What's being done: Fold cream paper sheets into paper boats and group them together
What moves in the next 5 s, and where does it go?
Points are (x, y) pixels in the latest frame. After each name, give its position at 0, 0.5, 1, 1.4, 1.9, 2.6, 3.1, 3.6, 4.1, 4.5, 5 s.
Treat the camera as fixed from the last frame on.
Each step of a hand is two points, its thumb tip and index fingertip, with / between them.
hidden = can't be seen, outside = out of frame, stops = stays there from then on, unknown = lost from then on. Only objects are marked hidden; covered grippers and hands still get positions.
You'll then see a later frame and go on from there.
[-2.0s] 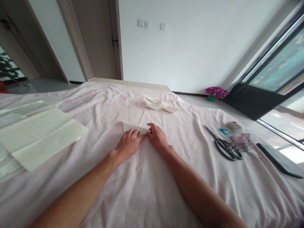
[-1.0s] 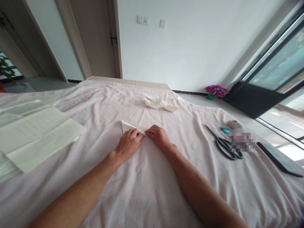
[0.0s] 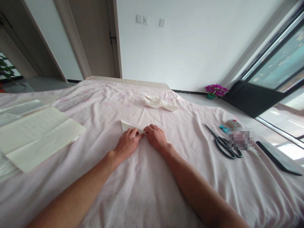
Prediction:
left hand: (138, 139)/(145, 135) (139, 139)/(145, 135) (138, 138)/(144, 136) (136, 138)/(139, 140) (142, 141)/(143, 132) (137, 138)/(138, 131) (134, 134)/(134, 126) (118, 121)/(123, 117) (120, 120)/(125, 122) (121, 120)/(124, 122) (121, 122)/(122, 123)
right hand: (147, 132)/(144, 131) (146, 133)/(146, 134) (146, 132)/(146, 133) (145, 136)/(145, 138) (150, 139)/(146, 138) (144, 139)/(139, 134) (142, 138)/(142, 136) (143, 137)/(143, 136) stops

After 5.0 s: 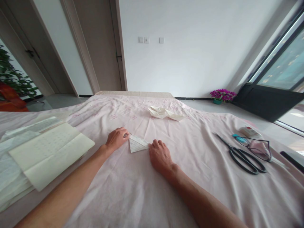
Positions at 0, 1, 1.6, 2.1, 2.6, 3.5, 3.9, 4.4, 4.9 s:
small folded cream paper: (137, 144) (138, 146) (141, 136) (139, 144) (139, 144) (139, 144) (139, 145) (138, 145) (137, 141)
left hand: (128, 135)/(128, 136) (134, 134)/(130, 133) (128, 136)/(128, 132) (122, 150)/(127, 148) (126, 153)/(127, 152) (124, 151)/(123, 153) (124, 154)/(125, 150) (124, 153)/(126, 154) (124, 152)/(125, 152)
right hand: (151, 149)/(151, 151) (151, 148)/(153, 147) (157, 140)/(156, 142) (156, 147)/(155, 148) (156, 148)/(154, 149) (156, 148)/(154, 149) (156, 148)/(154, 149) (150, 153)/(148, 154) (131, 152)/(129, 152)

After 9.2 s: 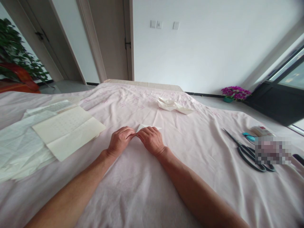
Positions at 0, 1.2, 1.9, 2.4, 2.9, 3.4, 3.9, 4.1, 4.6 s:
small folded cream paper: (143, 127) (138, 128) (135, 128) (134, 128) (131, 126) (131, 126) (136, 129) (139, 133) (141, 134)
left hand: (136, 134)/(136, 135) (131, 135)/(131, 132) (128, 129)/(125, 128) (127, 128)/(125, 124) (134, 127)/(129, 118) (134, 128)/(131, 118) (137, 129)/(136, 121) (134, 129)/(136, 120) (136, 129)/(139, 122)
right hand: (138, 135)/(139, 136) (149, 131)/(143, 127) (146, 133)/(142, 126) (146, 135)/(141, 128) (142, 135)/(138, 129) (141, 136)/(138, 127) (142, 135)/(140, 123) (145, 132)/(141, 124) (147, 131)/(145, 122)

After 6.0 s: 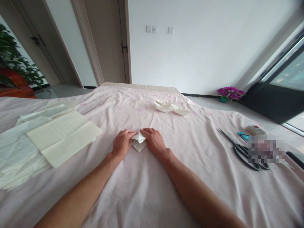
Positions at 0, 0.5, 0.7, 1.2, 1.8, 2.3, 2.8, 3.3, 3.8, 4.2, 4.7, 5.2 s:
left hand: (129, 139)/(138, 132) (128, 140)/(140, 134) (129, 142)/(142, 137) (133, 147)/(144, 142) (134, 154)/(143, 148) (138, 153)/(142, 151) (139, 153)/(141, 151) (139, 151)/(141, 152) (138, 150)/(139, 151) (140, 152)/(144, 153) (140, 155)/(143, 156) (138, 154)/(141, 156)
right hand: (147, 137)/(140, 131) (149, 140)/(141, 137) (152, 142)/(141, 138) (151, 144)/(143, 143) (146, 145)/(142, 143) (147, 146)/(145, 142) (147, 145)/(145, 144) (146, 147)/(146, 148) (146, 146)/(146, 146) (145, 147)/(145, 143) (147, 144)/(145, 142) (153, 140)/(147, 139)

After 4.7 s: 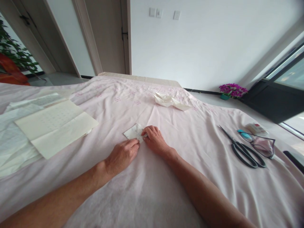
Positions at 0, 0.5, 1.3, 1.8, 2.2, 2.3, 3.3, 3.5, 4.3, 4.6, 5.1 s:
left hand: (137, 148)/(139, 150) (135, 148)/(138, 150) (138, 143)/(140, 135) (139, 152)/(141, 136) (138, 150)/(141, 136) (133, 141)/(138, 130) (130, 135)/(137, 132) (128, 135)/(135, 131) (128, 133)/(127, 134) (128, 131)/(125, 133) (128, 129)/(125, 132)
right hand: (145, 138)/(143, 136) (151, 134)/(145, 132) (138, 139)/(135, 130) (141, 134)/(140, 127) (142, 136)/(141, 129) (143, 136)/(142, 128) (144, 135)/(141, 133) (144, 135)/(141, 132) (143, 133)/(144, 134) (144, 131)/(144, 132) (143, 129)/(146, 132)

